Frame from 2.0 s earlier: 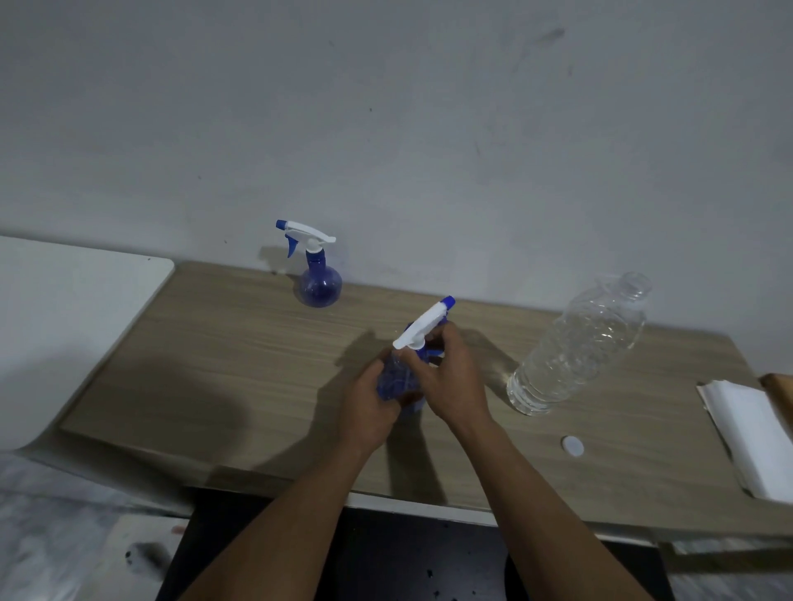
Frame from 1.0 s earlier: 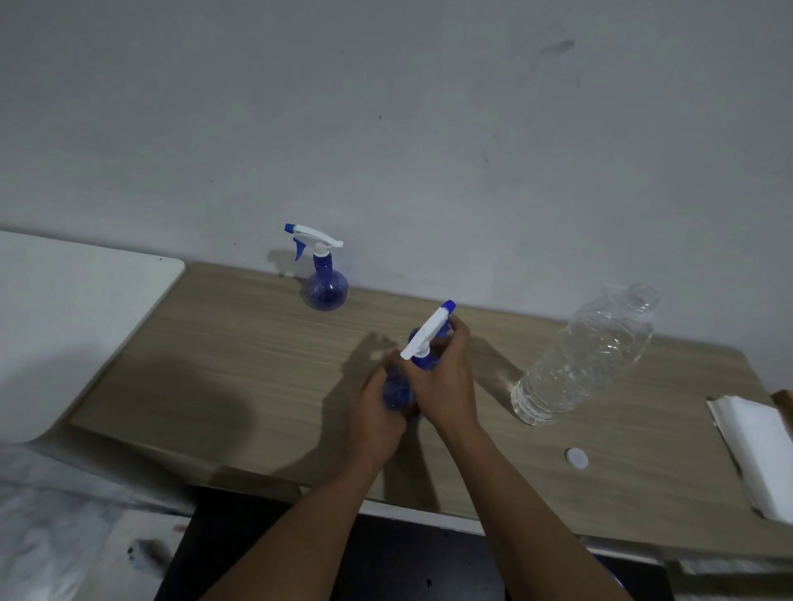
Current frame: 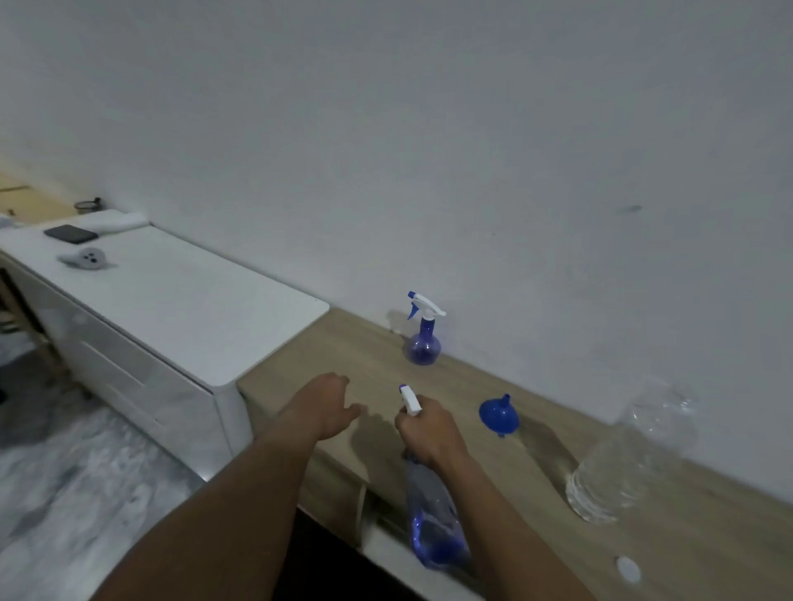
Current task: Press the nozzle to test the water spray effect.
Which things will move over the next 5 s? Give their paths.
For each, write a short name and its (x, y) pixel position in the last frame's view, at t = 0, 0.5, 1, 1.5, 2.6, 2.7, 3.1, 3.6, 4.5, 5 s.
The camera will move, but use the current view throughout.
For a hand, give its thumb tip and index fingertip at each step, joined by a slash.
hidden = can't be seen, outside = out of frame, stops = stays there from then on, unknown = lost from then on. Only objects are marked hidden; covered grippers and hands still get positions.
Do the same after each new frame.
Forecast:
tall blue spray bottle: (431, 506) (431, 542) (437, 554) (436, 552) (431, 569) (425, 566) (391, 524) (375, 558) (379, 580) (386, 580)
left hand: (363, 400)/(344, 373) (348, 408)/(328, 379) (347, 416)/(331, 386) (345, 418)/(331, 388) (353, 422)/(339, 394) (351, 419)/(338, 391) (343, 412)/(333, 383) (331, 425)/(322, 396) (334, 432)/(326, 401) (336, 431)/(325, 402)
right hand: (405, 419)/(401, 424) (394, 445)/(396, 445) (395, 445)/(400, 453) (393, 438)/(400, 451) (392, 456)/(399, 478) (387, 452)/(392, 478) (386, 425)/(389, 447) (371, 464)/(373, 485) (372, 470)/(377, 498) (374, 469)/(380, 491)

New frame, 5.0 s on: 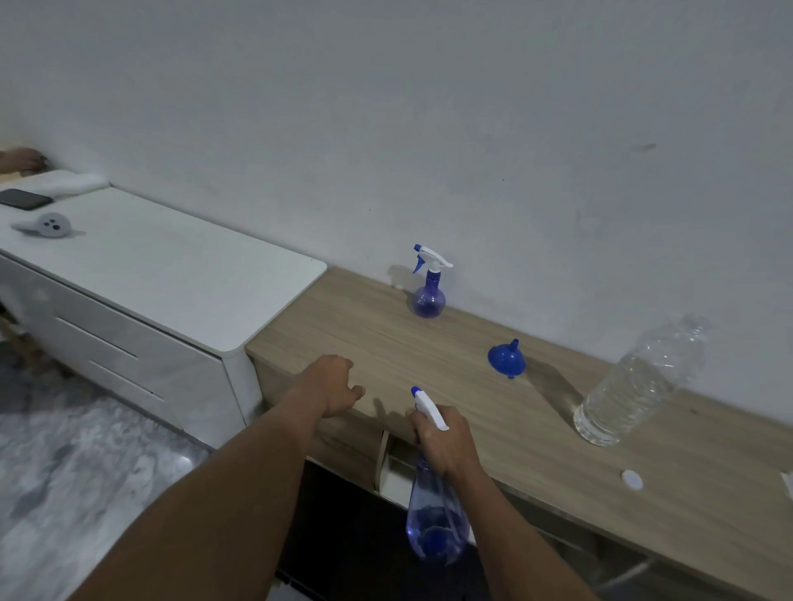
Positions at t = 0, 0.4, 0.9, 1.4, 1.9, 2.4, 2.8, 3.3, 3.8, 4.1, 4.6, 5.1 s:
tall blue spray bottle: (435, 508) (423, 472) (417, 465) (427, 508) (421, 489) (441, 506) (443, 500) (453, 509) (455, 506) (459, 510) (454, 500) (470, 396)
left hand: (365, 383)/(348, 357) (362, 383)/(346, 355) (360, 381)/(344, 356) (359, 383)/(343, 358) (357, 382)/(341, 357) (364, 386)/(349, 358) (367, 386)/(351, 357) (368, 384)/(351, 356) (370, 385)/(353, 357) (371, 384)/(353, 356) (373, 384)/(357, 356) (426, 397)/(432, 357)
right hand: (410, 414)/(419, 433) (417, 397)/(422, 419) (420, 388)/(421, 405) (405, 414)/(416, 440) (409, 408)/(415, 430) (406, 415)/(409, 425) (410, 405)/(413, 425) (412, 417)/(418, 430) (419, 414)/(423, 431) (421, 415)/(426, 436) (425, 405)/(426, 409) (446, 336)/(462, 350)

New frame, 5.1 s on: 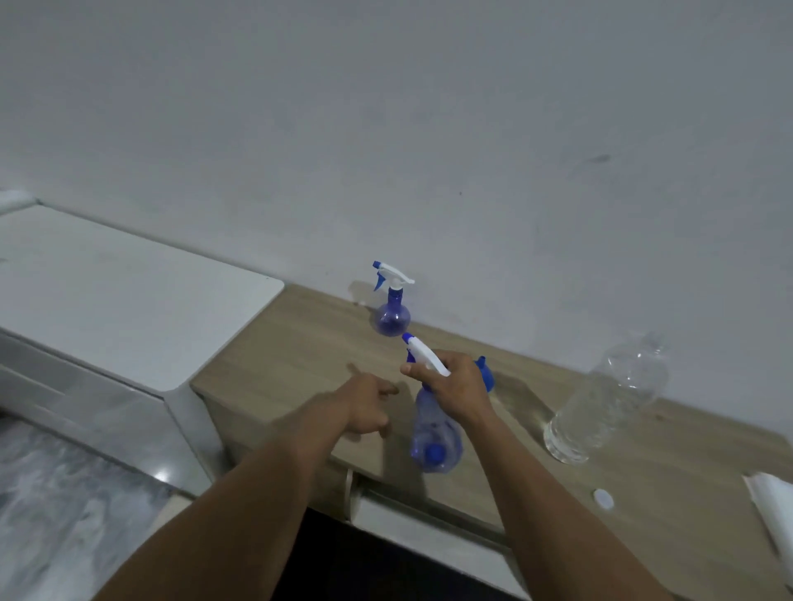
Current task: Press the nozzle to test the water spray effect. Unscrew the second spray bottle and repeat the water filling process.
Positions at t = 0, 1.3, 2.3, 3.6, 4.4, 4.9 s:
tall blue spray bottle: (434, 427) (453, 320) stops
round purple-blue spray bottle: (393, 317) (393, 317) (389, 320) (479, 441) stops
white and blue spray nozzle with tube: (394, 274) (394, 274) (390, 282) (500, 402) (508, 400) (509, 404)
left hand: (387, 431)/(394, 384) (454, 335)/(451, 309) (390, 329)/(395, 312) (476, 451)/(485, 430) (483, 451)/(489, 429) (476, 447)/(493, 418)
right hand: (405, 365)/(422, 381) (464, 287)/(461, 265) (396, 290)/(396, 282) (490, 416)/(507, 407) (504, 415)/(506, 400) (496, 421)/(509, 403)

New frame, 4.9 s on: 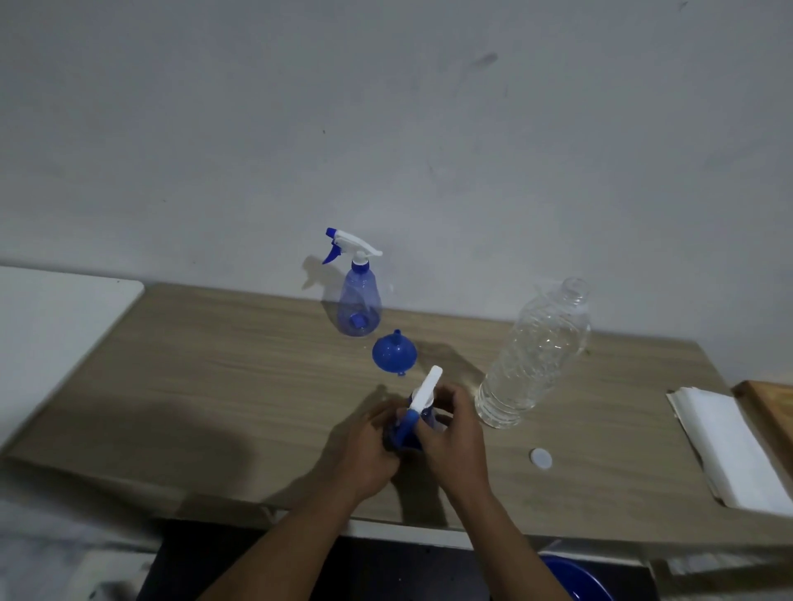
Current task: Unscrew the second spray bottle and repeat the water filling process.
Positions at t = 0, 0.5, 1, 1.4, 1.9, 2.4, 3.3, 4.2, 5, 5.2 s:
round purple-blue spray bottle: (404, 435) (397, 430) (400, 429) (400, 426) (405, 423) (397, 419) (387, 427) stops
white and blue spray nozzle with tube: (424, 393) (415, 387) (418, 386) (418, 384) (423, 335) (440, 291) (427, 398) stops
blue funnel: (394, 352) (394, 352) (394, 352) (394, 352) (394, 352) (394, 352) (394, 352) (393, 350) (408, 335) (416, 333)
left hand: (396, 448)/(412, 408) (391, 447)/(404, 415) (394, 451)/(412, 405) (394, 454)/(410, 399) (395, 452)/(410, 402) (386, 443)/(400, 400) (398, 451)/(391, 413) stops
right hand: (412, 415)/(424, 391) (406, 409)/(417, 391) (410, 407)/(414, 390) (411, 405)/(405, 385) (420, 362)/(434, 319) (442, 318)/(457, 291) (439, 406)/(445, 400) (393, 364)/(413, 327) (395, 340)/(415, 317) (403, 336)/(420, 300)

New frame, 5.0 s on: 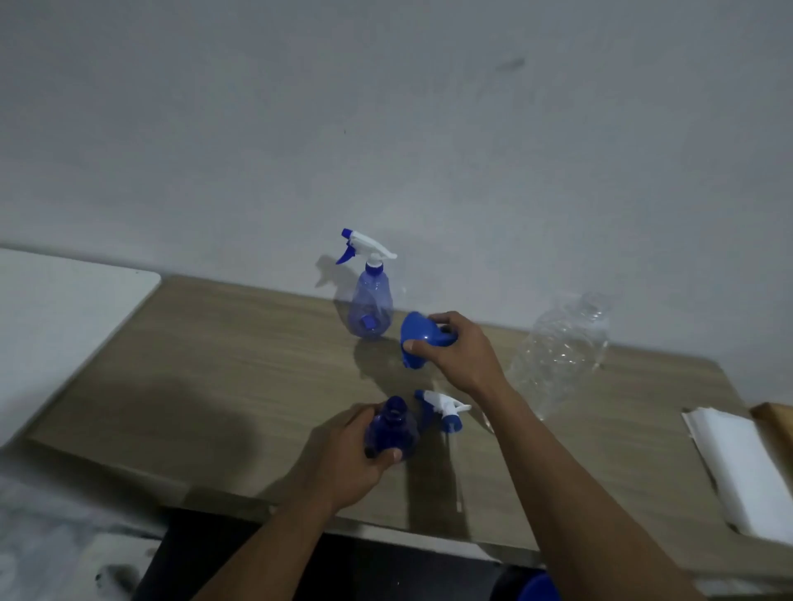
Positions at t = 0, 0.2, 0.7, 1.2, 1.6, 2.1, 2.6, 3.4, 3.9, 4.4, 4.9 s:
round purple-blue spray bottle: (392, 430) (392, 430) (392, 430) (387, 435) (390, 438) (389, 440) (389, 435) (413, 460) (411, 456) (401, 461) (395, 463)
blue funnel: (420, 338) (427, 339) (392, 365) (392, 387) (396, 394) (396, 397) (394, 398) (407, 405) (406, 399) (397, 404) (388, 404)
large clear plastic water bottle: (556, 358) (556, 358) (556, 358) (556, 358) (556, 358) (556, 358) (556, 358) (546, 366) (557, 351) (549, 410) (554, 467)
left hand: (400, 452)/(394, 414) (400, 453)/(394, 416) (398, 453)/(390, 413) (397, 451)/(388, 419) (397, 450)/(392, 413) (400, 451)/(393, 421) (411, 452)/(391, 388) (427, 426)/(407, 384) (429, 426)/(407, 374) (423, 426)/(404, 380) (418, 425)/(399, 377)
right hand: (407, 344)/(428, 322) (415, 341)/(434, 305) (396, 391)/(415, 336) (395, 423)/(412, 361) (387, 420)/(410, 358) (381, 422)/(414, 353) (437, 377)/(456, 342) (517, 368)/(596, 338) (544, 344)/(619, 299) (520, 390)/(516, 299) (510, 440)/(463, 361)

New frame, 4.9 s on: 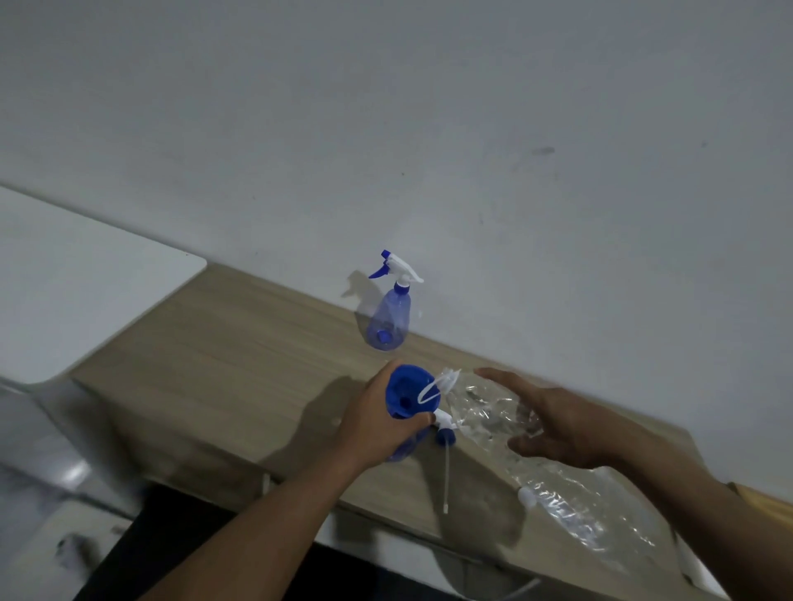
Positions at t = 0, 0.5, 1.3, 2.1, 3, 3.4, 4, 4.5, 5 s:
round purple-blue spray bottle: (404, 447) (403, 447) (408, 446) (408, 447) (396, 439) (395, 441) (396, 432) stops
blue funnel: (410, 392) (410, 392) (412, 394) (414, 393) (406, 393) (404, 396) (440, 349) (433, 364) (438, 370)
large clear plastic water bottle: (539, 465) (537, 470) (533, 387) (536, 381) (539, 374) stops
left hand: (428, 418)/(418, 376) (427, 417)/(418, 377) (431, 418)/(420, 377) (435, 419)/(423, 375) (406, 449)/(392, 419) (404, 445)/(394, 427) (406, 442)/(401, 415) stops
right hand: (504, 441)/(477, 367) (500, 447)/(470, 371) (523, 377)/(576, 327) (515, 384)/(601, 343) (397, 422)/(408, 354) (393, 421)/(404, 367) (435, 363)/(443, 329) (421, 378)/(442, 356) (426, 386)/(445, 360)

